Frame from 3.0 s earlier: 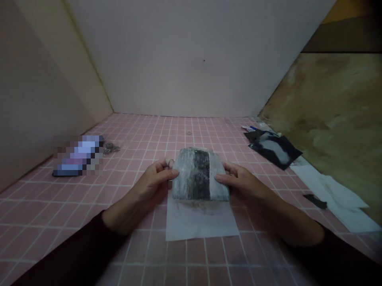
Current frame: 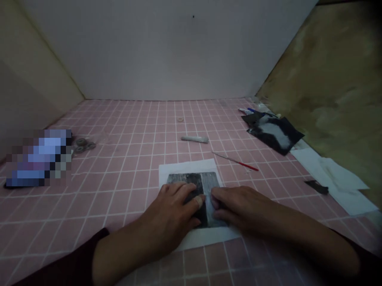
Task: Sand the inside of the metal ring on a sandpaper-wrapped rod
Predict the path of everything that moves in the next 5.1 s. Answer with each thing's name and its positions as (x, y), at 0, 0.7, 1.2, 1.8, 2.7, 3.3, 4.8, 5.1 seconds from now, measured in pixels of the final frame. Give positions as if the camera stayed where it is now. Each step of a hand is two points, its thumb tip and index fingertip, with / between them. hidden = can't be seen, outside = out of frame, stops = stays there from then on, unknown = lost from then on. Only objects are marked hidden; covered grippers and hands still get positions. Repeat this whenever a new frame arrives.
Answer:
metal ring: hidden hidden (216, 198) (213, 190) (210, 188) (192, 194) (193, 186) (189, 187)
left hand: (196, 215)/(206, 201) (173, 176)/(172, 177) (183, 193)/(188, 193) (193, 217)/(199, 196) (186, 221)/(195, 206) (187, 224)/(192, 211) stops
right hand: (220, 214)/(222, 212) (218, 213)/(222, 211) (218, 213)/(221, 208) (215, 192)/(208, 187) (209, 188)/(208, 185) (199, 200)/(195, 192) (200, 186)/(196, 188) (196, 189)/(190, 189)

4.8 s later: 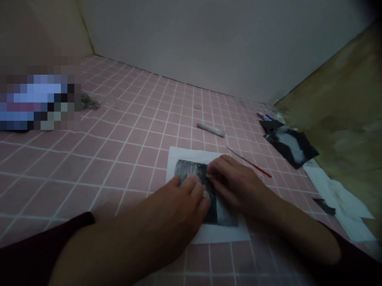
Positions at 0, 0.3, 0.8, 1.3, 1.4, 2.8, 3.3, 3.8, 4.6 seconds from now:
metal ring: (208, 176) (204, 177) (199, 173) hidden hidden hidden hidden hidden hidden
right hand: (216, 178)/(213, 179) (213, 180)/(205, 179) (208, 176)/(204, 176) (208, 179)/(208, 182) (210, 178)/(210, 180) (212, 178)/(211, 182) (209, 178)/(210, 185) unknown

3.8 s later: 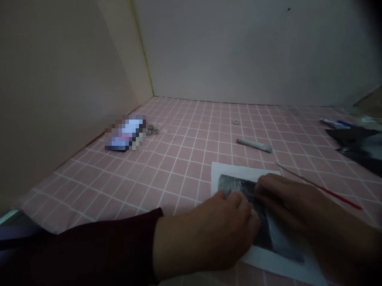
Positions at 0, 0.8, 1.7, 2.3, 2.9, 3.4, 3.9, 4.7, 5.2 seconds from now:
left hand: (249, 230)/(245, 221) (244, 230)/(248, 217) (242, 229)/(248, 218) (241, 228)/(248, 217) (242, 229)/(248, 218) (244, 229)/(248, 216) (243, 229)/(252, 215) (243, 229)/(249, 217) (244, 228)/(249, 217)

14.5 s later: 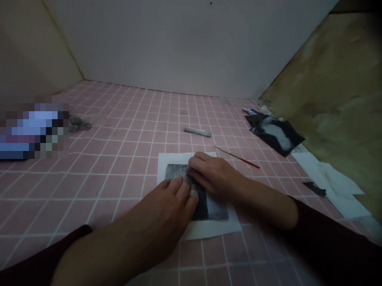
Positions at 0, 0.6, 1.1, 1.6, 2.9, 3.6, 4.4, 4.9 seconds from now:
left hand: (186, 211)/(196, 194) (186, 212)/(193, 199) (184, 211)/(192, 199) (186, 211)/(194, 198) (186, 211)/(190, 202) (187, 213)/(189, 205) (187, 214)/(196, 199) (187, 214)/(195, 196)
right hand: (198, 171)/(198, 174) (200, 171)/(202, 174) (197, 170)/(196, 173) (201, 172)/(203, 175) (196, 172)/(197, 177) (196, 170)/(196, 175) (201, 170)/(197, 168) (198, 171)/(197, 165)

